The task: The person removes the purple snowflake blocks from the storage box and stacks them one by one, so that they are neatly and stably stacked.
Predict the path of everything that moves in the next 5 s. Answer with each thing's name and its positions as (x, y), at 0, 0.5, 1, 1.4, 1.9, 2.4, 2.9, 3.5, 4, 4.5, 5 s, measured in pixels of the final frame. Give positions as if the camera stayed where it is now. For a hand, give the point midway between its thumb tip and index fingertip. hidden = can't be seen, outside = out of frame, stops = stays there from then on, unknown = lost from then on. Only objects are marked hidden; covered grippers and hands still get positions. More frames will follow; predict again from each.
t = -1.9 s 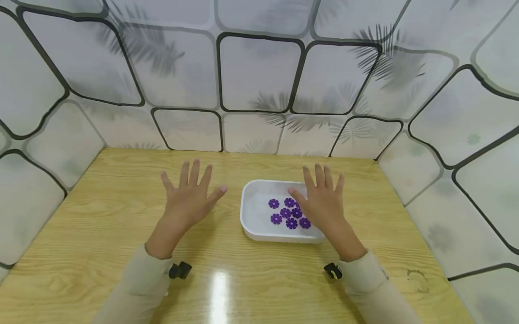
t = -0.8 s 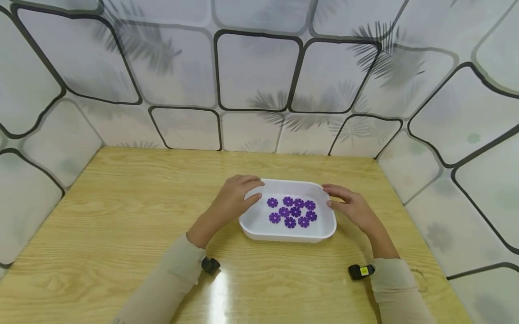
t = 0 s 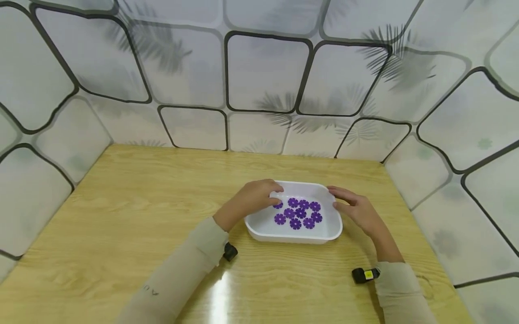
purple snowflake block: (278, 204) (278, 203) (278, 207) (278, 208) (278, 209) (279, 211) (278, 212) (281, 206) (282, 193) (261, 190) (224, 200)
left hand: (281, 197) (282, 200) (278, 208) (277, 209) (278, 209) (278, 212) (278, 212) (281, 208) (286, 195) (265, 192) (228, 202)

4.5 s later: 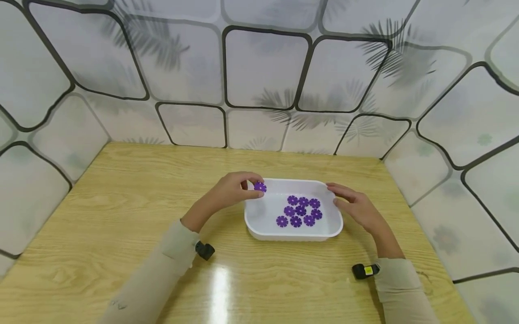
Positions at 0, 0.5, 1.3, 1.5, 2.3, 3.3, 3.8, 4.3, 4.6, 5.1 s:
purple snowflake block: (260, 187) (224, 197) (202, 210) (203, 211) hidden (202, 212) stops
purple snowflake block: (282, 221) (282, 221) (282, 221) (282, 221) (282, 221) (282, 221) (284, 221) (288, 215) (289, 210) (265, 193)
left hand: (264, 189) (227, 200) (206, 213) (207, 211) (261, 200) (285, 219) (285, 223) (289, 218) (292, 212) (268, 195)

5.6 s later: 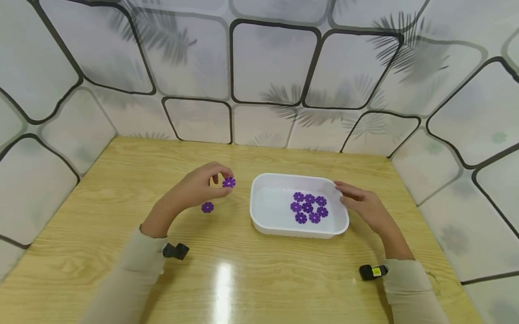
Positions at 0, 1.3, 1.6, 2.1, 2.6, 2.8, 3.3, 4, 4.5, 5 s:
purple snowflake block: (230, 183) (208, 206) stops
purple snowflake block: (296, 207) (296, 207) (296, 207) (296, 207) (296, 207) (296, 207) (296, 207) (297, 209) (298, 198) (276, 191)
left hand: (232, 185) (211, 208) (211, 208) (238, 188) (286, 190) (292, 195) (296, 209) (297, 211) (298, 200) (277, 192)

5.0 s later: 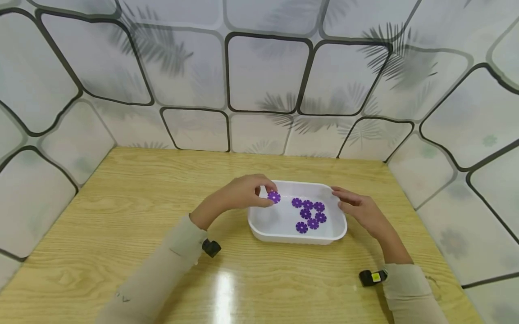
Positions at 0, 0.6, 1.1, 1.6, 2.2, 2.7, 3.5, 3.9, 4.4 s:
purple snowflake block: (274, 197) (229, 200) (206, 209) (205, 213) stops
left hand: (275, 199) (230, 202) (207, 210) (205, 213) (207, 210) (256, 193) (301, 220) (302, 229) (300, 229)

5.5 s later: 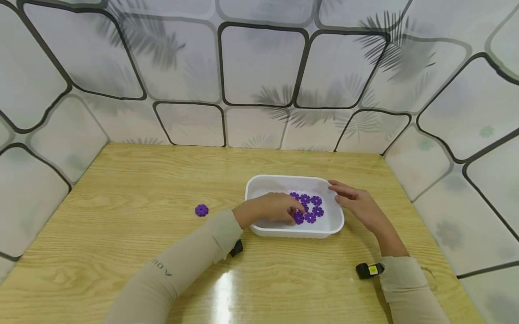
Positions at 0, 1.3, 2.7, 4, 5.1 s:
purple snowflake block: (298, 218) (230, 193) (202, 209) hidden (202, 211)
left hand: (300, 220) (232, 194) (202, 209) (293, 201) (293, 206)

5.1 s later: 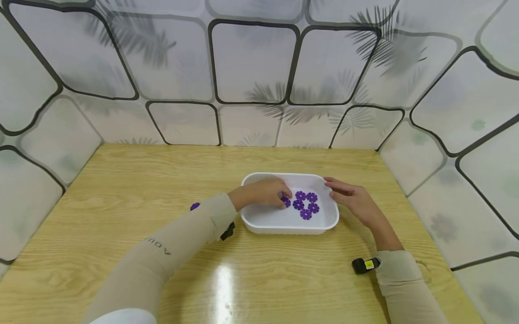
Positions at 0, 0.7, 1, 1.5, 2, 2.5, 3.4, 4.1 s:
purple snowflake block: (285, 202) (282, 192) (263, 191) (222, 191) (196, 203) (196, 208) stops
left hand: (289, 203) (285, 194) (265, 192) (225, 194) (200, 204) (199, 208) (199, 209) (251, 186)

